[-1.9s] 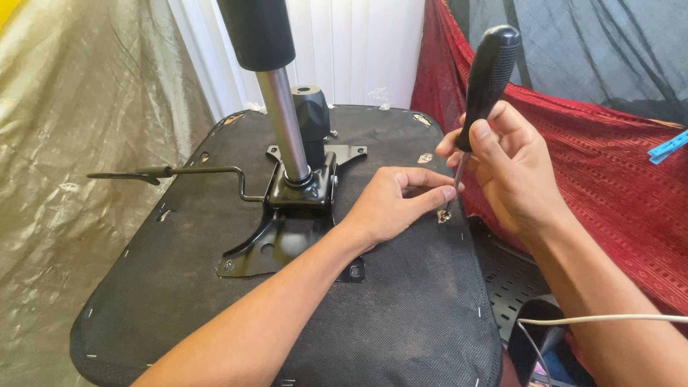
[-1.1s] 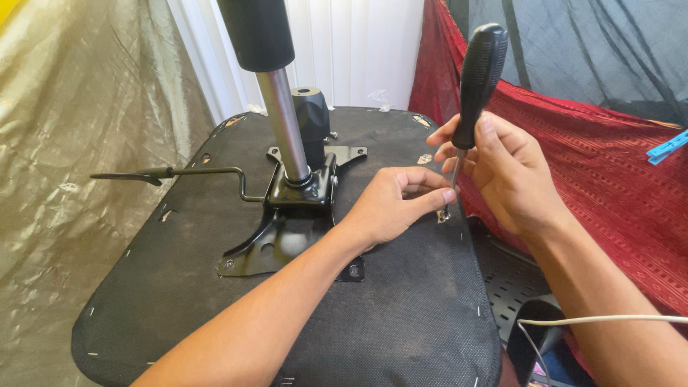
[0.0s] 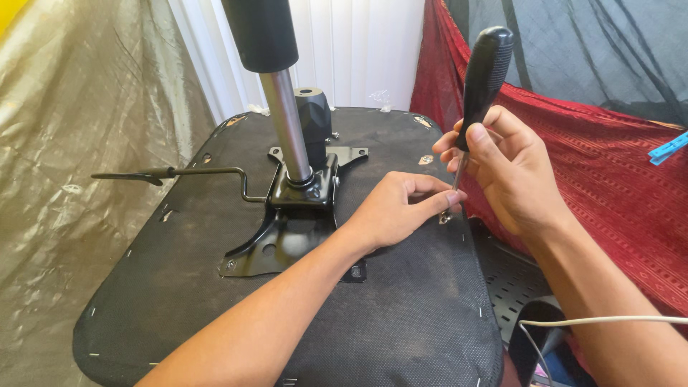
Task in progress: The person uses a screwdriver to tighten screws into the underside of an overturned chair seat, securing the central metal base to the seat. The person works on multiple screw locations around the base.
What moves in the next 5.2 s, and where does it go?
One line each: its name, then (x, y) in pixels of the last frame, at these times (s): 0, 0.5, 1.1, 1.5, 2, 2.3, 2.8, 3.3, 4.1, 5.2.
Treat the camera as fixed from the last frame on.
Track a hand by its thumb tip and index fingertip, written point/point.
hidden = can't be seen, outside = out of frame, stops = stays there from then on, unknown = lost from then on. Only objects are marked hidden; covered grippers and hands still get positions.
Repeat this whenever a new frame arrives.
left hand: (454, 199)/(460, 201) (457, 197)/(457, 204) (454, 195)/(461, 192) (452, 196)/(460, 193) (454, 197)/(458, 195) (451, 195)/(459, 189) stops
right hand: (474, 127)/(460, 129) (473, 131)/(460, 127) (476, 129)/(465, 124) (470, 136)/(469, 127) (478, 128)/(453, 130) (482, 124)/(461, 126) (476, 128)/(457, 121) (486, 120)/(446, 123) (470, 129)/(459, 124) (464, 133)/(453, 127)

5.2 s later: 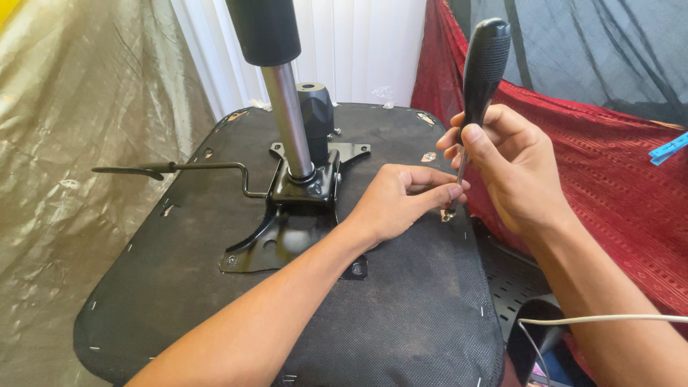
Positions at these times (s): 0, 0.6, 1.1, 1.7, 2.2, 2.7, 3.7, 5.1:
right hand: (467, 130)/(456, 124) (464, 131)/(455, 127) (485, 117)/(450, 127) (483, 118)/(462, 128) (483, 116)/(460, 123) (495, 109)/(451, 128) (498, 108)/(447, 120) (490, 116)/(461, 125)

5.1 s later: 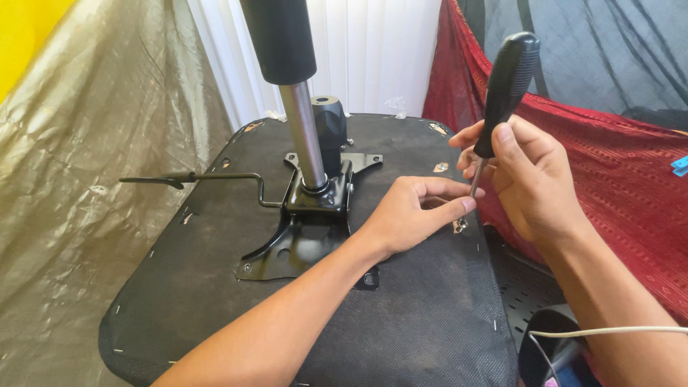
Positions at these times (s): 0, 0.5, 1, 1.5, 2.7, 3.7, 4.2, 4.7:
right hand: (502, 129)/(473, 137) (507, 125)/(491, 124) (523, 118)/(476, 133) (513, 119)/(491, 128) (507, 121)/(465, 129) (503, 122)/(477, 129) (496, 122)/(482, 121) (509, 116)/(460, 124)

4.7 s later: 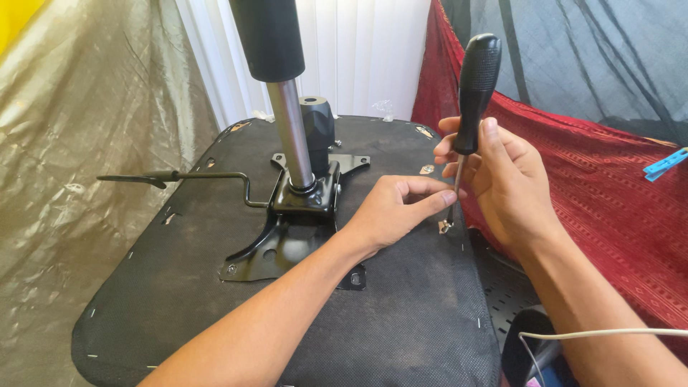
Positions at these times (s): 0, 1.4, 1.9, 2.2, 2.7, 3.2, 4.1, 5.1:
black-handled screwdriver: (470, 116) (474, 115) (472, 114) (474, 113) (496, 117) (475, 113) (480, 115) (482, 117)
right hand: (492, 120)/(445, 128) (487, 124)/(457, 134) (484, 125)/(469, 123) (490, 124)/(459, 136) (485, 123)/(475, 125) (489, 122)/(450, 124) (475, 132)/(475, 117) (510, 118)/(458, 126)

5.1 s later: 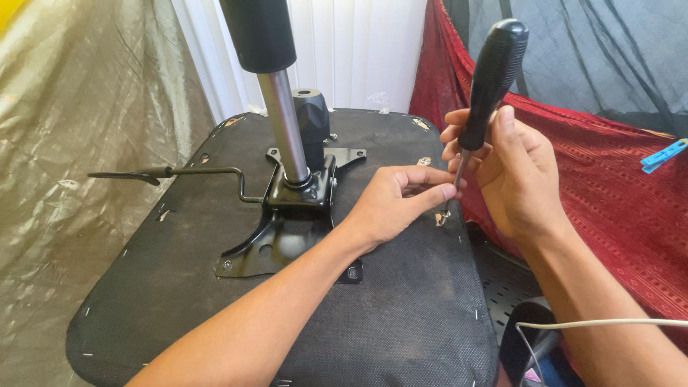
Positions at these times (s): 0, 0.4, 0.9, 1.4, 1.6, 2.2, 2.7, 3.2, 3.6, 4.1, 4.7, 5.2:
right hand: (509, 109)/(456, 117) (482, 119)/(461, 122) (495, 110)/(470, 114) (488, 116)/(450, 124) (495, 113)/(452, 117) (488, 116)/(450, 120) (480, 117)/(465, 122) (485, 120)/(467, 119) (489, 115)/(450, 123) (469, 126)/(464, 118) (480, 123)/(465, 116) (497, 115)/(460, 105)

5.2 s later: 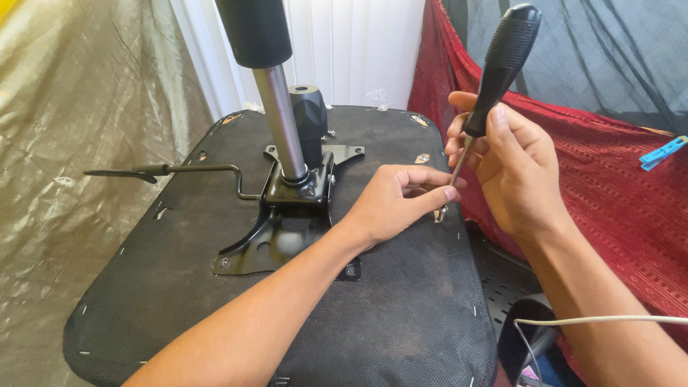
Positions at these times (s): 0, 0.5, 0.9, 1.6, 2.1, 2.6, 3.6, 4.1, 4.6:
black-handled screwdriver: (487, 99) (525, 112) (499, 107) (478, 97) (474, 101) (469, 102) (474, 103) (468, 107) (475, 103)
right hand: (495, 111)/(458, 102) (504, 105)/(490, 104) (464, 110)/(463, 104) (470, 100)/(458, 92) (467, 105)/(450, 96) (464, 105)/(442, 99) (495, 96)/(451, 103) (465, 112)/(467, 109) (475, 108)/(472, 109)

